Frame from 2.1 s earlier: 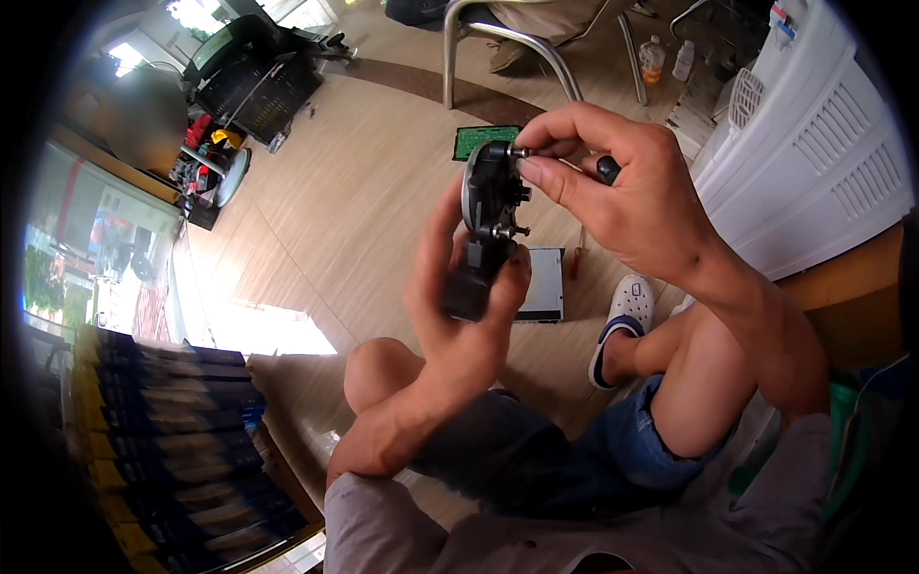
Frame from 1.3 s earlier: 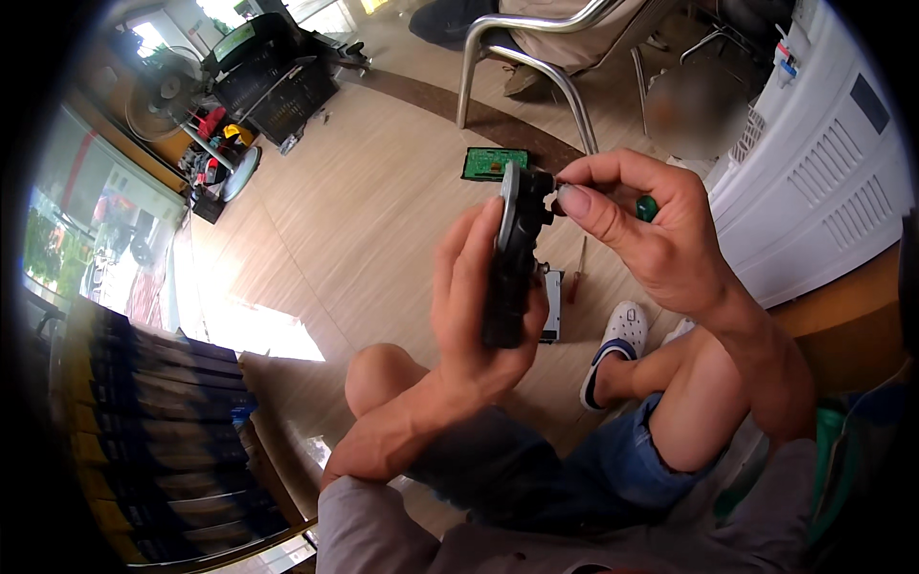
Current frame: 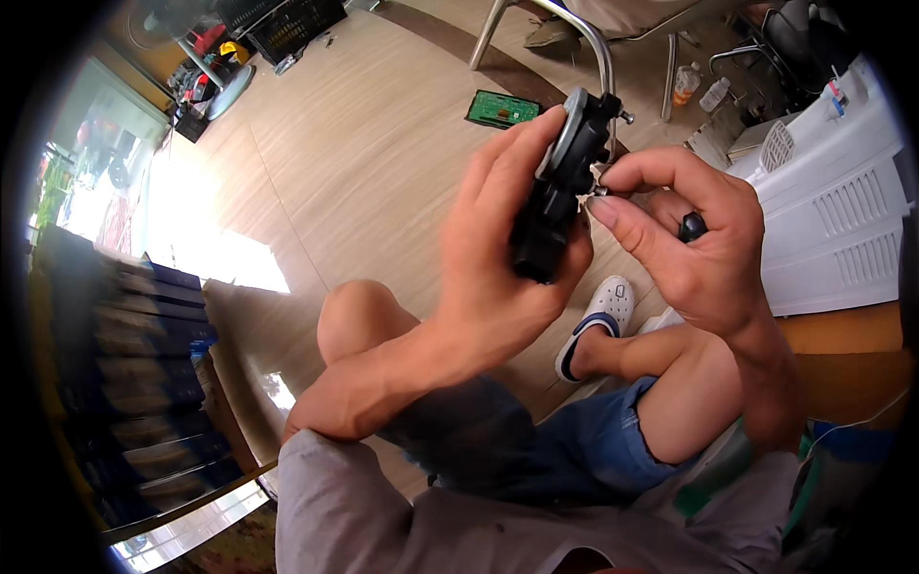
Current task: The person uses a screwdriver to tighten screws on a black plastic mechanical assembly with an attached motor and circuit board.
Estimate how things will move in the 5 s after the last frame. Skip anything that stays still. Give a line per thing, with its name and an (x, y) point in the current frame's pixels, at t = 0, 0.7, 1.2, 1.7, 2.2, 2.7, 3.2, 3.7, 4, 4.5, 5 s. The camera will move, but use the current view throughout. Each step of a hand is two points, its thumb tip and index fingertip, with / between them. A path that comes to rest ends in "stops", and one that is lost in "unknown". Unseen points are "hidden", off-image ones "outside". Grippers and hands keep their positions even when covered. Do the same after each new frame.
black and silver gear motor: (563, 184) (545, 185) (541, 195) (540, 201) (543, 203) (538, 208) (535, 207) (536, 206) (533, 206) stops
green-handled screwdriver: (685, 227) (657, 215) (647, 226) (639, 222) (623, 222) (618, 221) (605, 218) hidden hidden hidden (616, 215)
left hand: (562, 214)/(544, 110) (568, 231)/(543, 128) (573, 230)/(555, 142) (570, 232)/(553, 151) (574, 226)/(554, 149) (567, 228)/(548, 152) (562, 222)/(542, 150) (558, 229)/(542, 151) (557, 228)/(537, 149) (557, 221)/(529, 144) (549, 224)/(538, 153)
right hand: (607, 208)/(618, 187) (590, 193)/(605, 170) (590, 193)/(594, 174) (577, 196)/(585, 176) (579, 194)/(590, 176) (568, 197)/(583, 180) (569, 194)/(582, 185) (573, 196)/(576, 177) (572, 194)/(580, 176) (566, 194)/(588, 197) (570, 194)/(585, 184)

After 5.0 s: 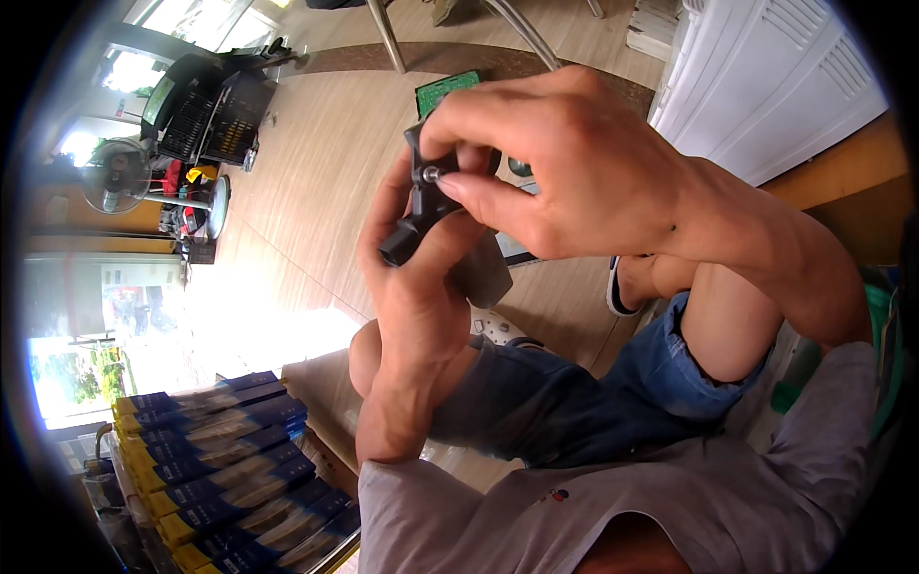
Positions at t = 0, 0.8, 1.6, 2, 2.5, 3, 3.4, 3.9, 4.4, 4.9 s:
black and silver gear motor: (442, 201) (441, 182) (429, 182) (426, 184) (426, 187) (420, 189) (421, 196) stops
green-handled screwdriver: (518, 166) (564, 74) (522, 101) (493, 134) (496, 134) (473, 141) (469, 144) (476, 146) (479, 135) (473, 139)
left hand: (463, 211)/(433, 144) (435, 195)/(443, 138) (417, 179)/(428, 141) (407, 183)/(440, 151) (409, 184)/(436, 149) (404, 188)/(417, 150) (418, 196)/(418, 152) (429, 203)/(424, 152) stops
right hand: (458, 175)/(467, 157) (575, 72)/(503, 34) (475, 113)/(452, 61) (483, 119)/(432, 70) (497, 109)/(445, 67) (449, 153)/(397, 63) (463, 165)/(409, 73) (470, 172)/(422, 80) (494, 143)/(443, 87) (470, 147)/(411, 81)

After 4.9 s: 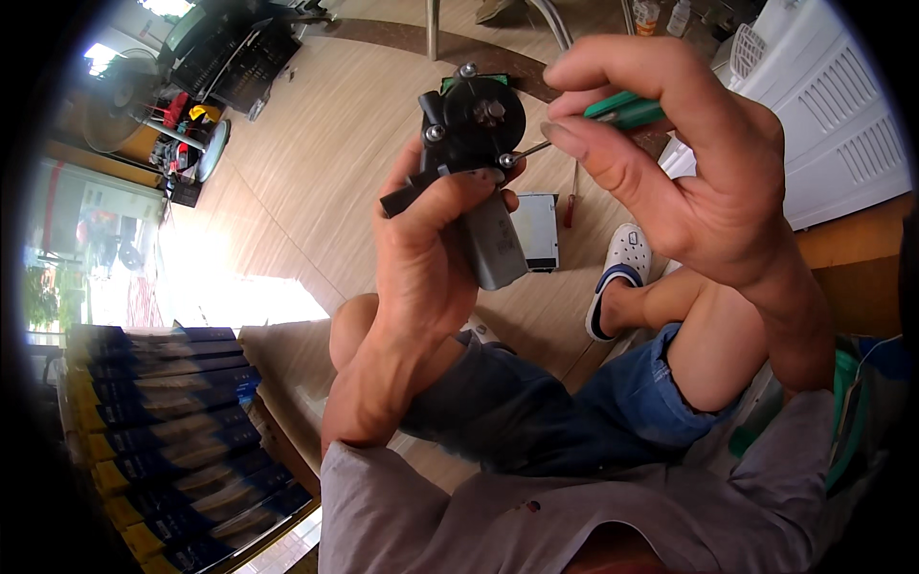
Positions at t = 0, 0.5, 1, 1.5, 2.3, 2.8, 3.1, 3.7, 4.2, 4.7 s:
black and silver gear motor: (472, 169) (471, 163) (462, 159) (466, 163) (456, 156) (443, 158) (448, 159) (445, 160) stops
green-handled screwdriver: (592, 118) (598, 117) (632, 121) (631, 120) (618, 139) (605, 148) (614, 143) (608, 141) (611, 134) (604, 130)
left hand: (481, 173)/(476, 123) (482, 169)/(478, 120) (481, 178)/(465, 111) (485, 180)/(471, 116) (489, 165)/(457, 94) (475, 163)/(439, 96) (482, 164)/(442, 96) stops
right hand: (577, 125)/(562, 44) (608, 126)/(586, 35) (610, 136)/(618, 37) (600, 145)/(619, 33) (603, 164)/(620, 78) (598, 171)/(602, 70) (616, 148)/(605, 61) (603, 146)/(595, 54) (588, 145)/(585, 43) (586, 152)/(592, 53)

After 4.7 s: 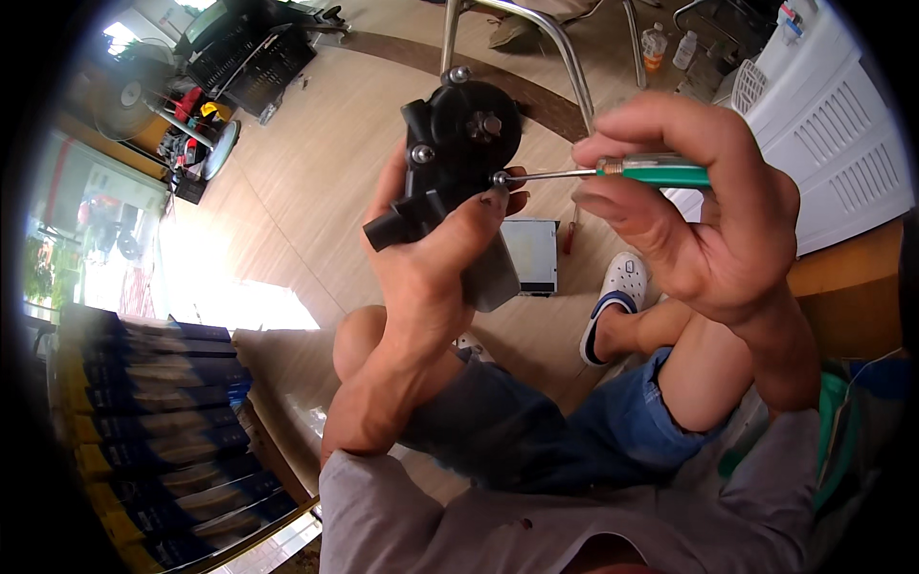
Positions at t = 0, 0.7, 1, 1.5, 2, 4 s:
black and silver gear motor: (461, 182) (456, 179) (458, 177) (452, 176) (458, 175) (412, 232)
left hand: (495, 189)/(466, 131) (492, 189)/(454, 127) (489, 189)/(462, 133) (479, 192)/(455, 134) (486, 197)/(459, 138) (423, 137)/(429, 119)
right hand: (597, 186)/(610, 103) (603, 175)/(608, 80) (601, 170)/(610, 72) (595, 177)/(583, 89) (588, 182)/(587, 100) (472, 151)/(483, 116)

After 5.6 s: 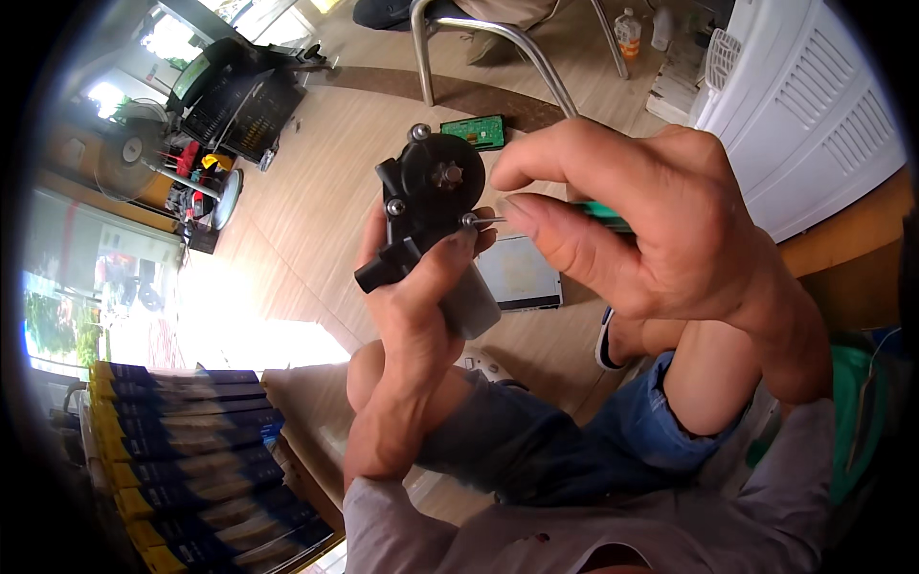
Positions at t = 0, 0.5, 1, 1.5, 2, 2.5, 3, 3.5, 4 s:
black and silver gear motor: (437, 227) (441, 228) (440, 226) (440, 226) (443, 222) (461, 221) stops
green-handled screwdriver: (574, 212) (554, 215) (583, 199) (566, 210) (555, 200) (572, 183) (602, 219) (565, 219) (573, 226)
left hand: (460, 235)/(433, 179) (464, 235)/(441, 186) (463, 236)/(440, 182) (463, 236)/(442, 181) (460, 238)/(443, 185) (437, 223)/(461, 188) (434, 210)/(460, 170) (416, 220)/(448, 178) (426, 222)/(447, 168)
right hand: (540, 219)/(521, 171) (526, 201)/(519, 150) (535, 206)/(522, 166) (539, 211)/(467, 156) (558, 190)/(501, 143) (519, 192)/(540, 157) (547, 90)/(559, 160) (504, 218)/(507, 198) (512, 221)/(513, 203)

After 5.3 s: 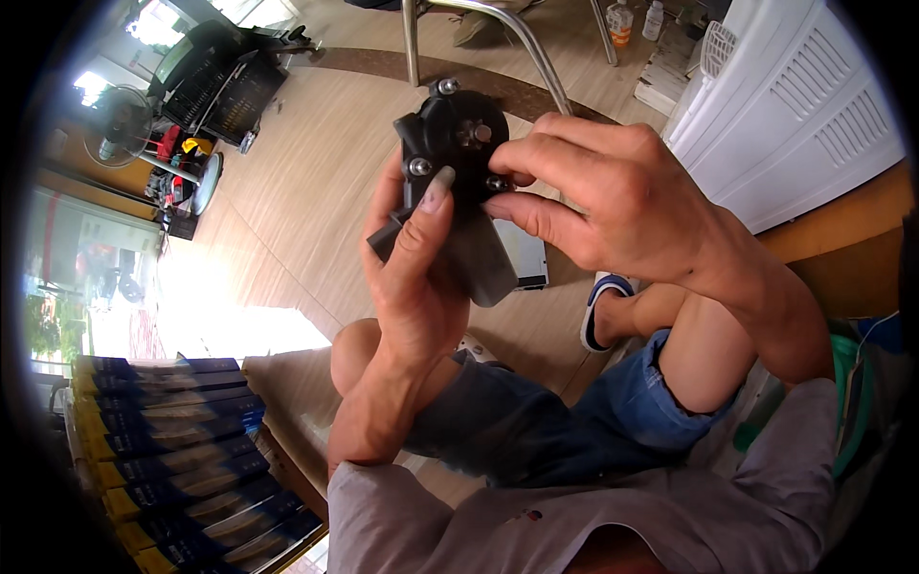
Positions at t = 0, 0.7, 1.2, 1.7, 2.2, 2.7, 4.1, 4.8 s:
black and silver gear motor: (459, 188) (452, 192) (460, 195) (471, 200) (469, 198) (487, 206) (470, 196) (480, 204)
left hand: (432, 189)/(438, 135) (393, 177)/(459, 144) (403, 182)/(460, 151) (437, 188)/(463, 148) (461, 194)/(465, 143) (526, 225)/(471, 144) (508, 230)/(438, 133) (510, 231)/(452, 139)
right hand: (508, 199)/(520, 176) (531, 178)/(521, 158) (517, 196)/(537, 177) (528, 200)/(541, 193) (512, 189)/(526, 168) (519, 197)/(532, 176) (504, 199)/(495, 169) (491, 203)/(525, 185)

